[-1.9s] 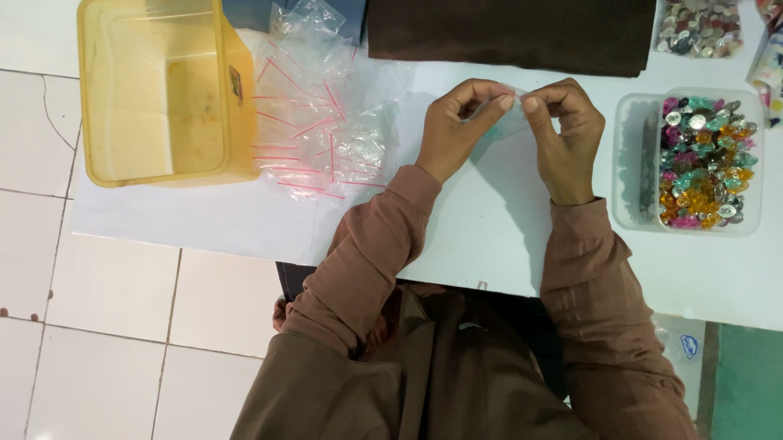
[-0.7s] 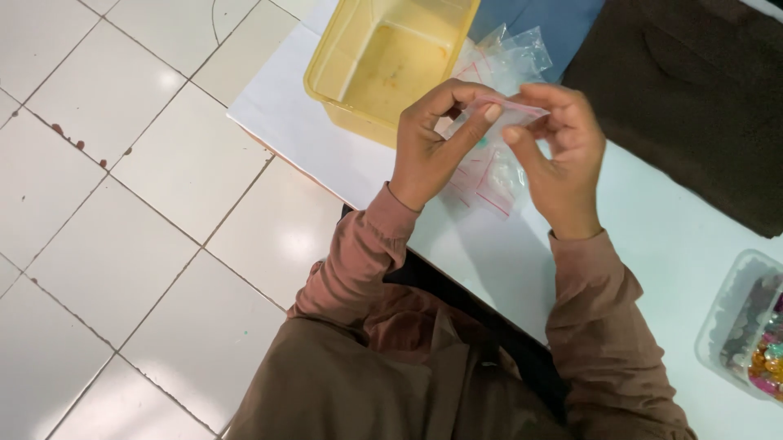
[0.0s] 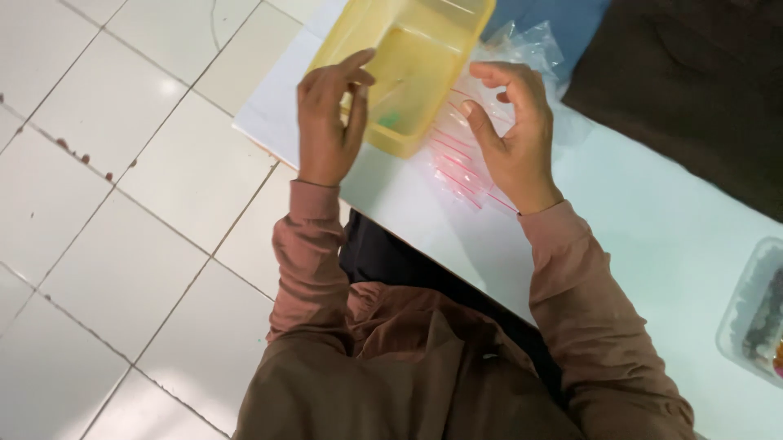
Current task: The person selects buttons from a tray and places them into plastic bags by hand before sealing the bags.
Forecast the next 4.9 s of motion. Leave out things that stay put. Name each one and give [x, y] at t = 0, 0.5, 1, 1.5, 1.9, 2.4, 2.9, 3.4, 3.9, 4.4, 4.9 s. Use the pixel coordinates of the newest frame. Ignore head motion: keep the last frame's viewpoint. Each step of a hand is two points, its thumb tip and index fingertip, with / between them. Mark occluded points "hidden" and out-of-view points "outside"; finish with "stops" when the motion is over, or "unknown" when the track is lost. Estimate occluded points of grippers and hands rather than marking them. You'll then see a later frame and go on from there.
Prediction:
left hand: [359, 83]/[367, 54] [598, 180]/[607, 153] [759, 340]/[778, 340] [743, 328]/[770, 334] [727, 295]/[760, 298] [699, 257]/[736, 256] [689, 210]/[715, 204] [651, 170]/[695, 162] [650, 186]/[696, 180] [675, 204]/[715, 200] [776, 278]/outside
right hand: [467, 102]/[474, 77] [744, 233]/[754, 222] outside outside outside outside outside [680, 207]/[681, 190] [672, 205]/[668, 197] [742, 240]/[747, 231] outside

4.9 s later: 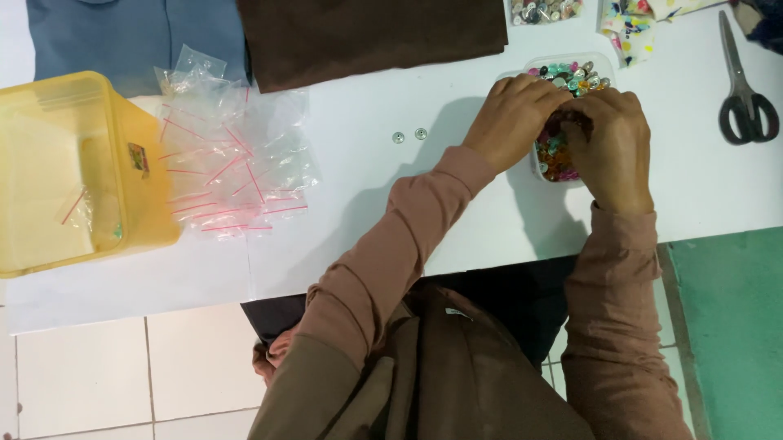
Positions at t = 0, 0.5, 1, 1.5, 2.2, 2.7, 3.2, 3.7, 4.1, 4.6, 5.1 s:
silver button: hidden hidden [501, 99] [392, 126] stops
silver button: hidden hidden hidden [410, 122] [412, 125] [414, 125] [415, 125] [416, 125] [416, 125] [416, 125] [400, 109]
left hand: [539, 115]/[567, 98] [551, 102]/[558, 112] [497, 97]/[507, 95] [390, 128]/[394, 116] [400, 135]/[403, 119] [407, 132]/[406, 129] [468, 146]/[470, 126] [566, 186]/[572, 146] [554, 182]/[570, 139] [405, 146]/[397, 101] [397, 143]/[396, 111]
right hand: [579, 124]/[563, 107] [576, 126]/[565, 110] [549, 102]/[552, 92] [407, 122]/[398, 113] [422, 121]/[409, 118] [421, 125]/[410, 121] [560, 112]/[555, 94] [605, 123]/[590, 110] [590, 112]/[585, 97] [430, 126]/[419, 116] [407, 111]/[400, 106]

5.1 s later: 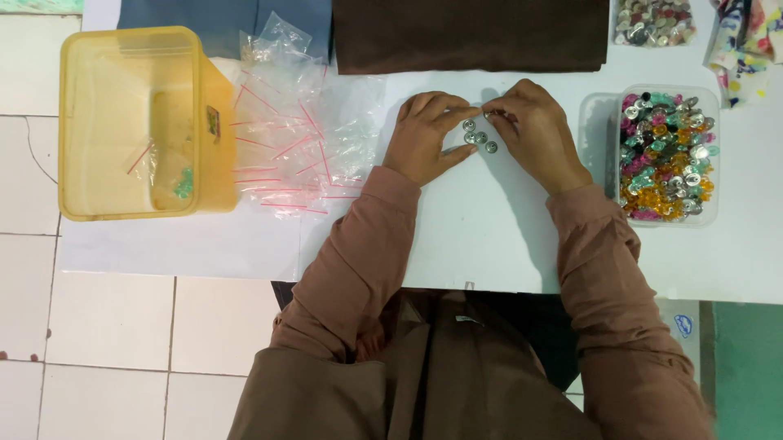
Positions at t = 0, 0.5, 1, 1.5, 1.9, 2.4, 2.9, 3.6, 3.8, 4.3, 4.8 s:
small clear zip bag with red seal: hidden hidden hidden hidden hidden [351, 146] [469, 74] [467, 78] [458, 87] [456, 100] [451, 105]
left hand: [471, 147]/[479, 114] [470, 147]/[479, 113] [462, 138]/[478, 104] [454, 132]/[476, 102] [367, 110]/[378, 75] [281, 103]/[297, 65] [447, 80]/[436, 43] [455, 88]/[459, 84] [462, 93]/[455, 95] [459, 105]/[447, 104] [470, 109]/[462, 83]
right hand: [493, 116]/[488, 110] [479, 149]/[478, 133] [484, 139]/[483, 123] [470, 138]/[463, 133] [406, 161]/[400, 141] [355, 170]/[350, 165] [490, 83]/[479, 83] [491, 88]/[500, 64] [473, 96]/[475, 78] [452, 121]/[460, 99] [456, 114]/[456, 98]

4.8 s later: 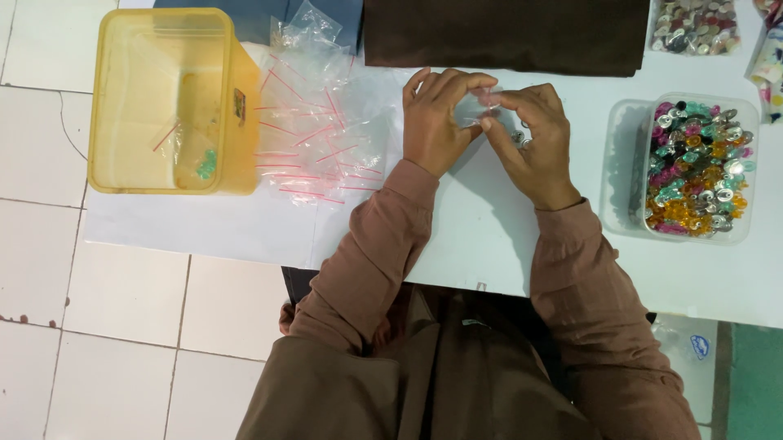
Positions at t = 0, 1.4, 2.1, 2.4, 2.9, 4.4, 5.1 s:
small clear zip bag with red seal: [480, 105] [471, 78] [480, 86] [479, 88] [490, 99] [480, 92] [480, 92]
silver button: [518, 138] [518, 138] [517, 131] [515, 128] [511, 123] hidden hidden
silver button: hidden hidden hidden [534, 125] [510, 89] hidden hidden
left hand: [498, 110]/[492, 84] [493, 86]/[480, 52] [499, 96]/[491, 62] [499, 99]/[491, 65] [512, 112]/[503, 74] [504, 103]/[494, 68] [500, 102]/[494, 69]
right hand: [484, 114]/[485, 99] [521, 144]/[514, 107] [522, 129]/[513, 125] [536, 123]/[527, 116] [524, 76]/[527, 72] [541, 77]/[533, 75] [503, 144]/[487, 141]

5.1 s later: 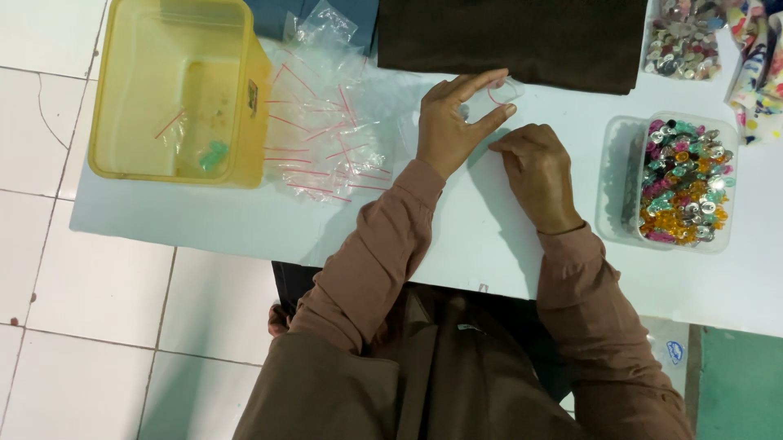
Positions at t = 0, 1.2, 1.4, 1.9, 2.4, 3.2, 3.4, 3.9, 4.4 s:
small clear zip bag with red seal: [491, 97] [498, 107] [497, 106] [481, 87] [490, 99] [478, 82] [489, 94] [503, 108] [502, 108]
silver button: hidden [543, 101] [510, 107] hidden hidden hidden hidden hidden hidden
silver button: hidden [543, 93] [511, 71] hidden hidden hidden hidden hidden hidden
silver button: [526, 133] [526, 133] [526, 133] [521, 133] [528, 86] hidden hidden hidden hidden
left hand: [510, 107]/[506, 75] [518, 120]/[514, 85] [519, 121]/[512, 84] [501, 95]/[493, 61] [511, 109]/[504, 74] [498, 91]/[489, 56] [510, 103]/[503, 68] [526, 121]/[522, 85] [520, 118]/[519, 83]
right hand: [507, 149]/[492, 145] [544, 93]/[549, 84] [536, 89]/[532, 81] [529, 132]/[518, 127] [530, 85]/[529, 81] [494, 129]/[480, 121] [526, 126]/[512, 121] [551, 126]/[548, 115] [528, 153]/[518, 148]

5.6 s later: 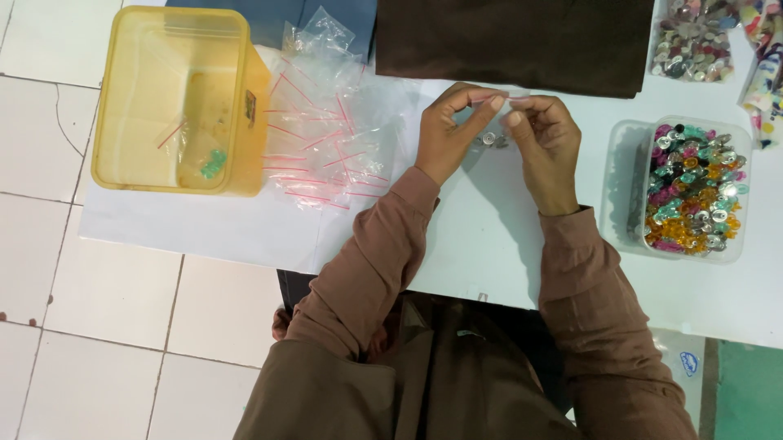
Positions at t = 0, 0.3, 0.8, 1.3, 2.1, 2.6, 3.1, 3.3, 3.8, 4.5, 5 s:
small clear zip bag with red seal: [499, 121] [505, 123] [508, 124] [508, 124] [515, 83] [516, 73] [519, 75] [526, 70] [499, 114] [496, 119] [494, 113]
left hand: [501, 102]/[506, 92] [507, 106]/[507, 98] [506, 104]/[504, 107] [507, 103]/[505, 110] [503, 114]/[507, 88] [506, 113]/[506, 83] [502, 108]/[506, 83] [502, 105]/[500, 78] [477, 82]/[499, 70] [488, 98]/[497, 69] [477, 84]/[498, 69]
right hand: [510, 111]/[512, 106] [518, 106]/[520, 104] [524, 104]/[523, 109] [526, 104]/[523, 108] [562, 92]/[546, 90] [522, 104]/[523, 103] [516, 109]/[519, 104] [524, 104]/[528, 100] [526, 110]/[509, 112] [524, 116]/[526, 88] [526, 103]/[521, 106]

